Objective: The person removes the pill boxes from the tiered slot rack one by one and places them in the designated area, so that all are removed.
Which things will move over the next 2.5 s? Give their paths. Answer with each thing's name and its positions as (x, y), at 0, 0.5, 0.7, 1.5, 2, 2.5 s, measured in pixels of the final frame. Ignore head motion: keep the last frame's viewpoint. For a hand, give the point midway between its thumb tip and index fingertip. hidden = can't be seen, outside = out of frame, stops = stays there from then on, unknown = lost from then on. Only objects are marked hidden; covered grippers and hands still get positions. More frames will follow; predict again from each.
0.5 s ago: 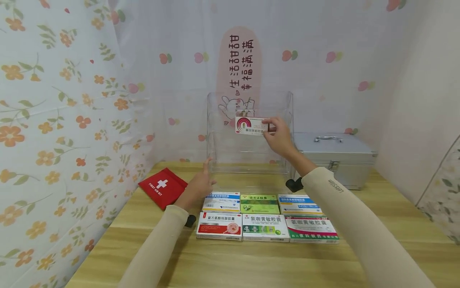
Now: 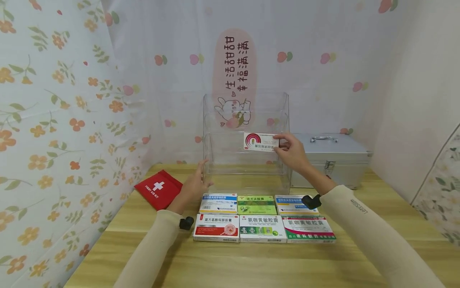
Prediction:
white pill box with red arcs: (261, 142) (274, 160) (281, 165) (299, 185) (316, 199) (336, 208)
right hand: (276, 143) (292, 160) (299, 166) (321, 186) (339, 199) (360, 208)

